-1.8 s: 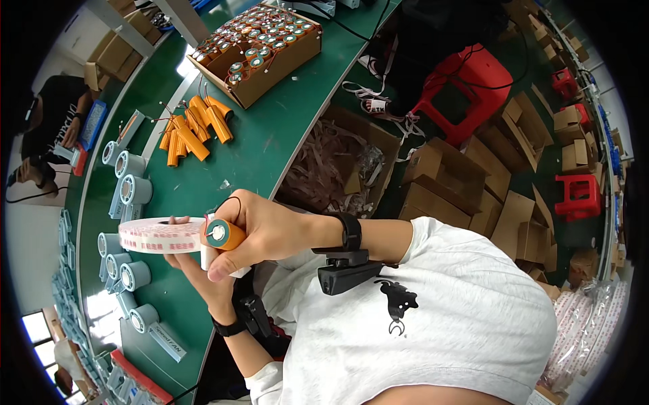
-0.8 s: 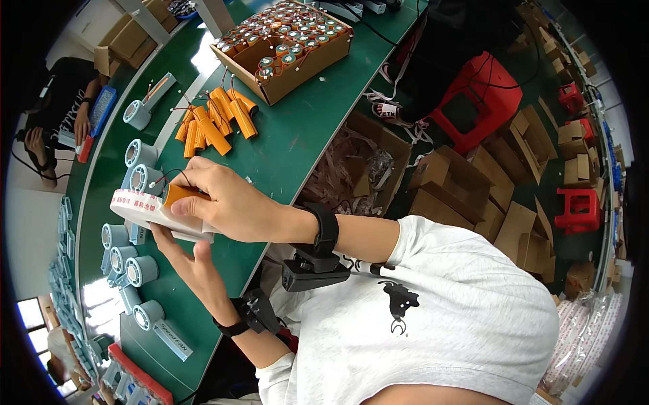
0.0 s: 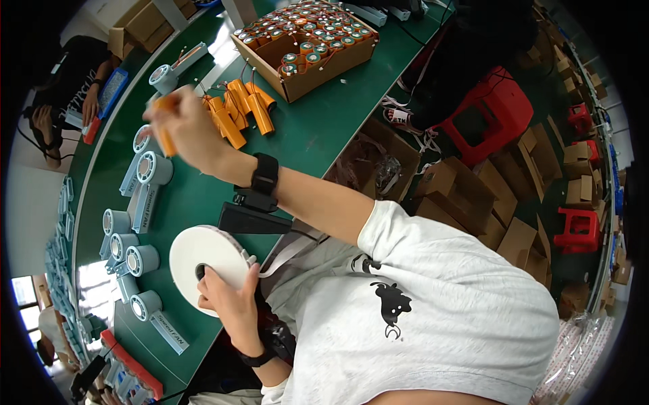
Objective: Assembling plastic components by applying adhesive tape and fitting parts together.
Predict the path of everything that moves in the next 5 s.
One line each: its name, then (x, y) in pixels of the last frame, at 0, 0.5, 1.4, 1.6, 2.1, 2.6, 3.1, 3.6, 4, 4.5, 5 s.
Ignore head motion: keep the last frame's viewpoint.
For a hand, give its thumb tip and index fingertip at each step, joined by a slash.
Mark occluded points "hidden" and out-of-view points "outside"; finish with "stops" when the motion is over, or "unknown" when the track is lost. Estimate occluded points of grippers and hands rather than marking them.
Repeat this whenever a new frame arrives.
roll of white double-sided tape: (210, 269) (199, 277) (199, 277) (199, 277) (199, 277) (199, 277) (202, 284) (194, 275) (187, 259) (181, 230) (123, 258)
orange battery with wires: (165, 124) (189, 220) (275, 193) (271, 202) (270, 208) (203, 144) (196, 103) (192, 62) stops
light blue fan housing: (151, 180) (159, 184) (239, 201) (236, 202) (237, 206) (166, 141) (146, 84) (207, 36) stops
orange battery with wires: hidden hidden hidden hidden hidden hidden hidden hidden (273, 28) (261, 16) (270, 204)
left hand: (239, 267)/(204, 269) (165, 247)/(148, 209) (226, 213)/(228, 205) (222, 207)/(224, 195) (227, 211)/(220, 184) (207, 226)/(158, 185) (239, 304)/(193, 280) (230, 296)/(188, 282) (227, 265)/(188, 257) (237, 232)/(183, 223) (172, 227)/(127, 244)
right hand: (157, 123)/(163, 116) (204, 228)/(203, 214) (266, 214)/(255, 197) (260, 208)/(255, 200) (258, 209)/(247, 202) (213, 155)/(201, 152) (160, 92)/(165, 84) (285, 70)/(282, 70) (269, 36)/(265, 28) (240, 52)/(243, 34) (261, 226)/(271, 215)

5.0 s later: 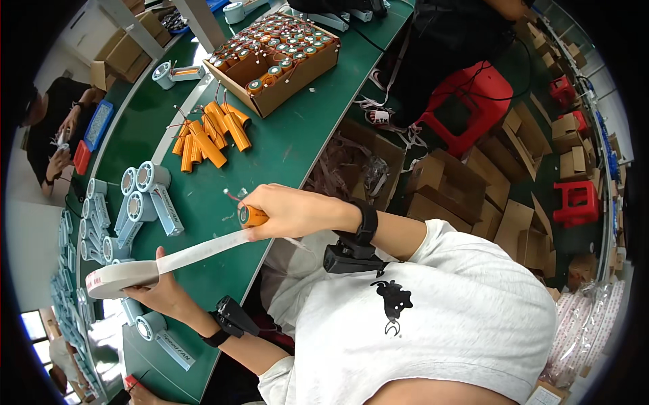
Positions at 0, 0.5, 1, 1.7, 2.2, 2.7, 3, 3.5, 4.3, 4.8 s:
roll of white double-sided tape: (124, 278) (156, 265) (173, 281) (187, 310) stops
orange battery with wires: (253, 216) (177, 235) (178, 209) (236, 248) (213, 199) (212, 208) (224, 211) (224, 214) (85, 257) hidden
light blue fan housing: (158, 189) (158, 189) (158, 189) (175, 232) (202, 216) (195, 219) (195, 219) (198, 220) (84, 278) (102, 239)
left hand: (167, 246)/(127, 266) (213, 246)/(152, 263) (221, 264)/(173, 277) (190, 248)/(184, 225) (200, 229)/(199, 220) (193, 222)/(190, 210) (201, 238)/(184, 203) (199, 241)/(181, 208) (90, 287)/(66, 275) (100, 289)/(86, 283)
right hand: (247, 237)/(255, 226) (176, 242)/(173, 228) (163, 185)/(160, 187) (242, 244)/(223, 239) (209, 206)/(200, 192) (217, 216)/(210, 208) (212, 220)/(209, 213) (219, 220)/(206, 216) (237, 134)/(229, 124) (250, 89)/(238, 91)

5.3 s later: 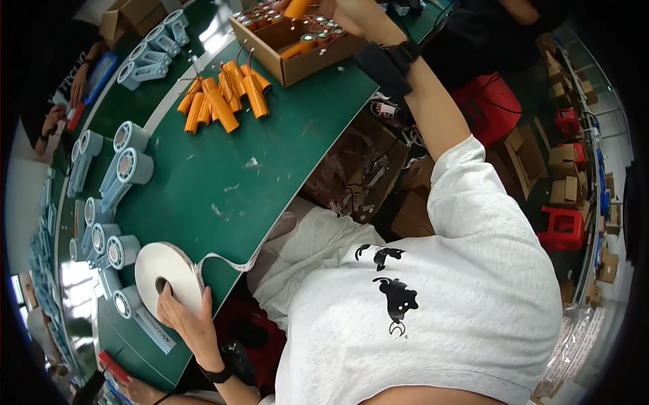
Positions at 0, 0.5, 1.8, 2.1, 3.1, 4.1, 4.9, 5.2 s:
roll of white double-sided tape: (168, 283) (128, 248) (139, 237) (138, 242) (141, 245) (151, 295) stops
orange battery with wires: (297, 8) (225, 233) (198, 210) (181, 215) (178, 186) (128, 186) (227, 199) (211, 204)
light blue fan housing: (129, 175) (129, 175) (129, 175) (129, 175) (129, 175) (129, 175) (193, 210) (205, 213)
left hand: (202, 291)/(168, 283) (171, 240)/(126, 249) (192, 237)/(139, 237) (191, 241)/(140, 242) (193, 240)/(145, 239) (118, 246)/(104, 230) (182, 209)/(174, 187) (194, 220)/(194, 205)
right hand: outside (218, 271)/(224, 254) (175, 213)/(173, 198) (159, 221)/(156, 201) (161, 185)/(162, 183) (126, 203)/(119, 189) (222, 201)/(211, 175) (206, 214)/(195, 192)

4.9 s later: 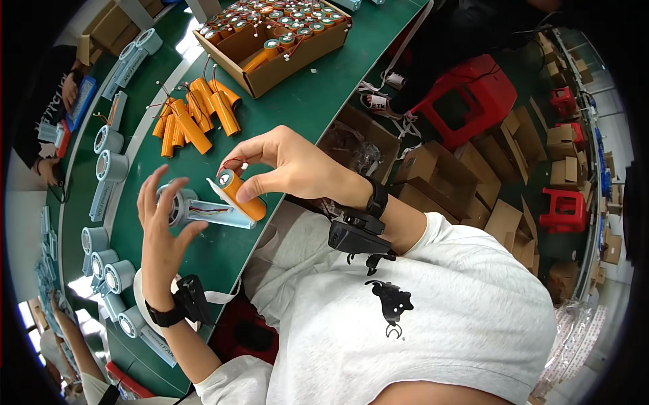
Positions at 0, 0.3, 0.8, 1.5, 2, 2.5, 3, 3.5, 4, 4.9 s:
roll of white double-sided tape: (162, 301) (162, 301) (162, 301) (162, 301) (162, 301) (162, 301) (162, 301) (162, 301) (160, 312) (134, 269)
orange battery with wires: (241, 195) (226, 203) (239, 197) (220, 209) (223, 204) (225, 203) (143, 132) (99, 134) hidden hidden
light blue fan housing: (198, 210) (212, 212) (207, 211) (198, 221) (200, 216) (200, 212) (111, 130) (89, 136) stops
orange battery with wires: (225, 113) (225, 113) (225, 113) (225, 113) (225, 113) (225, 113) (227, 117) (228, 120) (216, 281) (152, 231)
left hand: (190, 209)/(180, 186) (203, 220)/(203, 204) (196, 214)/(193, 211) (194, 214)/(191, 198) (192, 210)/(191, 193) (201, 220)/(193, 185) (103, 158)/(100, 123) (79, 197)/(66, 183) (202, 322)/(154, 318) (186, 255)/(134, 267)
right hand: (237, 198)/(222, 170) (222, 214)/(208, 191) (241, 204)/(231, 190) (233, 213)/(223, 207) (231, 207)/(227, 202) (230, 210)/(213, 198) (175, 127)/(172, 116) (229, 133)/(229, 114) (215, 301)/(212, 284) (151, 236)/(151, 224)

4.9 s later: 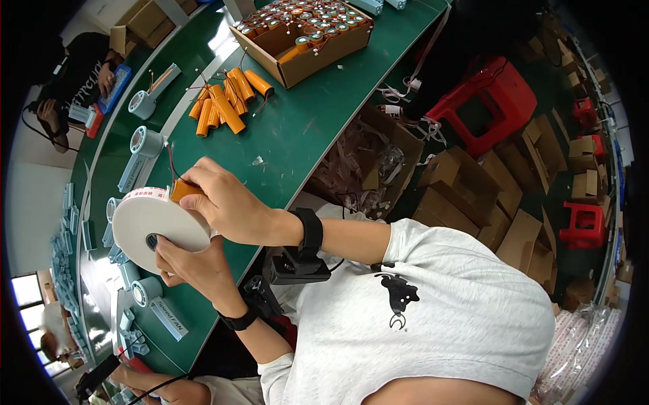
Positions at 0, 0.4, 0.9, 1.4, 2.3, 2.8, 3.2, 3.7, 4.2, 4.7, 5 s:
roll of white double-sided tape: (160, 233) (174, 249) (190, 277) stops
orange battery with wires: (186, 191) (185, 171) (128, 201) (167, 184) (230, 164) (255, 158) (246, 160) (240, 160) (244, 155) (234, 171) (242, 173)
light blue fan housing: (143, 150) (143, 150) (143, 150) (151, 147) (204, 175) (220, 171) (218, 169) (230, 173) (221, 159) (210, 168) (210, 166)
left hand: (211, 226)/(161, 232) (218, 244)/(174, 253) (192, 309)/(151, 283) (127, 162)/(129, 132) (190, 187)/(201, 147) (220, 194)/(224, 178) (227, 194)/(223, 179) (229, 178)/(228, 173) (223, 163)/(220, 161) (202, 157)/(204, 161) (200, 162)/(202, 167)
right hand: (183, 199)/(183, 190) (173, 147)/(167, 149) (133, 204)/(135, 203) (173, 187)/(172, 181) (228, 173)/(212, 153) (251, 160)/(238, 139) (253, 171)/(240, 159) (242, 163)/(230, 149) (245, 163)/(237, 152) (239, 173)/(231, 170) (238, 178)/(223, 174)

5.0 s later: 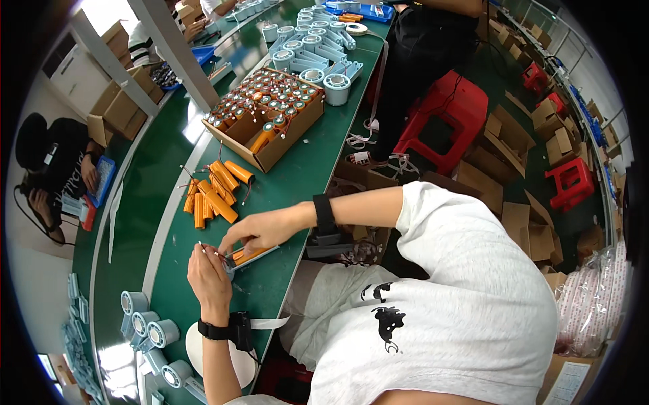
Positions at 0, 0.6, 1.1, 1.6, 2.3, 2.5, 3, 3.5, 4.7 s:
roll of white double-sided tape: (220, 354) (220, 354) (220, 354) (216, 340) (184, 325) (183, 319) (188, 314) (189, 298) (190, 305)
orange battery with wires: (248, 253) (145, 202) (141, 201) hidden hidden hidden hidden hidden hidden
light blue fan housing: (232, 262) (144, 200) (156, 207) stops
orange battery with wires: (217, 201) hidden hidden (259, 261) (201, 213) (198, 194) (264, 197) (242, 276) (236, 250)
orange battery with wires: hidden hidden hidden (251, 230) (234, 229) stops
left hand: (209, 249)/(210, 253) (109, 209)/(112, 214) (151, 238)/(129, 222) (251, 347)/(213, 346) (218, 308)/(178, 319) (218, 303)/(178, 317) (223, 306)/(183, 319) (220, 296)/(181, 306) (234, 298)/(184, 311)
right hand: (245, 258)/(232, 256) (192, 201)/(187, 185) (221, 204)/(229, 198) (253, 278)/(249, 262) (214, 218)/(205, 210) (226, 223)/(219, 213) (265, 205)/(258, 194) (236, 298)/(230, 278) (230, 254)/(219, 235)

